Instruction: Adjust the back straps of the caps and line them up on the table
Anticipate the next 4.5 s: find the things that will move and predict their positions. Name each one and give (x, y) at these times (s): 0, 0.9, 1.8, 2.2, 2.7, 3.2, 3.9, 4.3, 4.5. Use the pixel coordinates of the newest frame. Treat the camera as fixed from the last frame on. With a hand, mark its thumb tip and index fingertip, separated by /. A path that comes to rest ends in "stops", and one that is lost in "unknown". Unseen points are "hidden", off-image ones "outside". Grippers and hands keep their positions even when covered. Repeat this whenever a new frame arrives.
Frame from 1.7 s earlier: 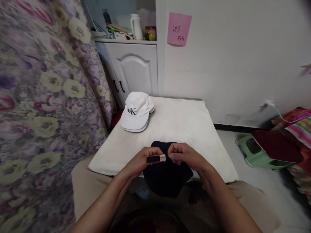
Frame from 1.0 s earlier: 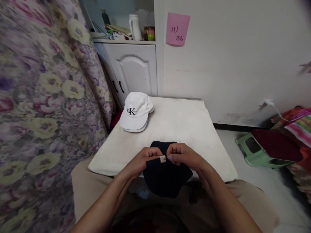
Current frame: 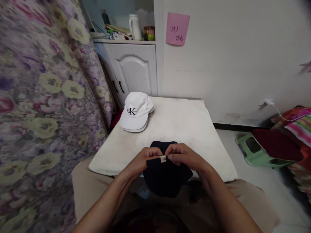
navy baseball cap: (167, 173) (167, 174) (169, 174) (169, 174) (168, 174) (168, 174) (169, 173) (174, 170) (177, 170)
left hand: (164, 158)/(161, 162) (167, 160)/(163, 165) (168, 163)/(166, 163) (162, 153)/(162, 159) (159, 165)/(155, 159) (161, 157)/(156, 160) (161, 158)/(154, 159) (168, 155)/(163, 155) (169, 146)/(167, 154)
right hand: (169, 159)/(167, 159) (164, 165)/(168, 160) (166, 162)/(167, 155) (165, 159)/(163, 154) (166, 157)/(165, 153) (164, 161)/(162, 155) (169, 154)/(168, 150) (181, 151)/(179, 148) (183, 149)/(182, 145)

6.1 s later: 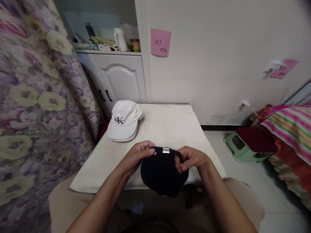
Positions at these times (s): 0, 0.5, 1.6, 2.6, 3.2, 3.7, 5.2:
navy baseball cap: (163, 172) (169, 175) (164, 179) stops
left hand: (157, 150)/(155, 152) (171, 158)/(169, 158) (162, 160)/(162, 159) (160, 164)/(159, 165) (160, 160)/(160, 156) (161, 159)/(161, 155) (162, 158)/(162, 155)
right hand: (183, 171)/(178, 167) (174, 162)/(173, 155) (164, 157)/(168, 159) (163, 158)/(165, 160) (163, 160)/(167, 161) (166, 159)/(169, 161) (167, 159)/(167, 160)

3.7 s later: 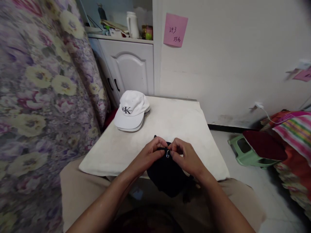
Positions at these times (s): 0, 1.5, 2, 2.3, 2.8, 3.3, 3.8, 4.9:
right hand: (172, 153)/(175, 155) (172, 153)/(173, 154) (171, 153)/(172, 151) (170, 155)/(172, 150) (169, 156)/(170, 148) (174, 155)/(170, 148) (171, 156)/(171, 154) (170, 157)/(173, 152)

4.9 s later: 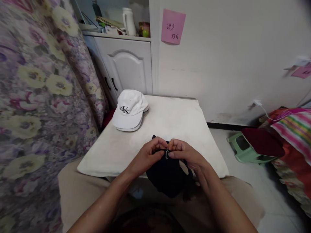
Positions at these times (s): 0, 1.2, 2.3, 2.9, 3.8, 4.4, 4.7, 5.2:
navy baseball cap: (169, 172) (168, 172) (167, 170) (167, 171) (166, 170) (164, 170) (165, 165) (170, 173)
left hand: (167, 152)/(168, 149) (165, 150)/(165, 148) (166, 152)/(164, 151) (166, 152)/(160, 158) (167, 152)/(163, 158) (165, 151)/(156, 158) (162, 144)/(155, 151) (163, 148)/(155, 151)
right hand: (169, 157)/(172, 151) (167, 155)/(169, 149) (169, 158)/(172, 156) (167, 155)/(171, 156) (168, 153)/(170, 156) (172, 156)/(173, 157) (182, 160)/(178, 155) (204, 172)/(189, 162)

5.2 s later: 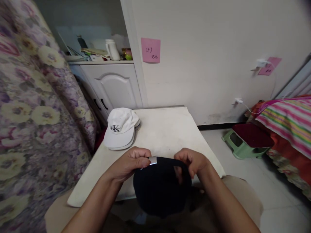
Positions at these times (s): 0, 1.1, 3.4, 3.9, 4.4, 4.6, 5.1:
navy baseball cap: (161, 186) (166, 176) (163, 171) (161, 165) stops
left hand: (151, 162)/(146, 167) (146, 148)/(150, 148) (148, 145)/(150, 140) unknown
right hand: (193, 178)/(181, 171) (180, 146)/(175, 145) (174, 146)/(169, 142) (174, 142)/(171, 143) (173, 145)/(171, 148) (174, 145)/(171, 146) (175, 144)/(172, 144)

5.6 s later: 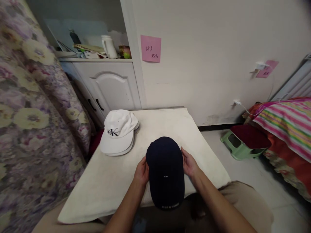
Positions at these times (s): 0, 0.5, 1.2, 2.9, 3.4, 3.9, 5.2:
navy baseball cap: (165, 172) (165, 171) (163, 174) (183, 117) stops
left hand: (151, 154)/(153, 151) (148, 158)/(153, 154) (147, 161)/(150, 158) (149, 162)/(152, 159) (150, 162)/(152, 158) (149, 162)/(152, 159) (112, 162)/(110, 157)
right hand: (180, 148)/(174, 151) (191, 175)/(190, 173) (179, 201)/(177, 191) (194, 123)/(192, 123) unknown

